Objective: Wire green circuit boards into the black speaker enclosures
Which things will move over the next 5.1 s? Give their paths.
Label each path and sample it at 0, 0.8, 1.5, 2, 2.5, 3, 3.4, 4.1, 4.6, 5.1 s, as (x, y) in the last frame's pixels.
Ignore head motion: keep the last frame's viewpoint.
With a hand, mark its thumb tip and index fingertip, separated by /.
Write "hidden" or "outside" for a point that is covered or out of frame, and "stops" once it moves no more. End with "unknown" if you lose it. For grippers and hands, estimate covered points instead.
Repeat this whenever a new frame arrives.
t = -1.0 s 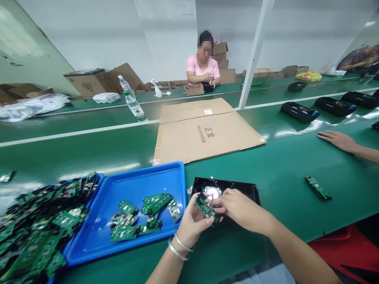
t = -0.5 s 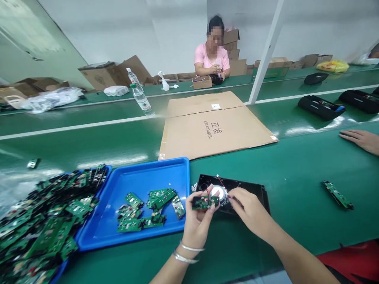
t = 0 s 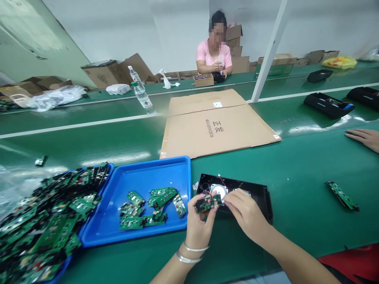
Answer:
green circuit board: (208, 204) (211, 205) (213, 207) (213, 208) (204, 209) (204, 206) (209, 204) (211, 206) (215, 207) (208, 208)
left hand: (214, 208)/(203, 197) (213, 208)/(215, 199) (216, 210)/(218, 202) (214, 208)/(219, 205) (210, 207)/(212, 201) (210, 203)/(209, 196) (215, 202)/(213, 194) (217, 204)/(217, 197) (218, 208)/(223, 203) (214, 204)/(213, 202)
right hand: (228, 201)/(223, 204) (226, 204)/(222, 210) (226, 204)/(225, 212) (224, 204)/(220, 201) (229, 187)/(230, 193) (228, 202)/(226, 208) (227, 204)/(223, 207) (227, 206)/(223, 208) (228, 202)/(223, 198) (227, 213)/(222, 189)

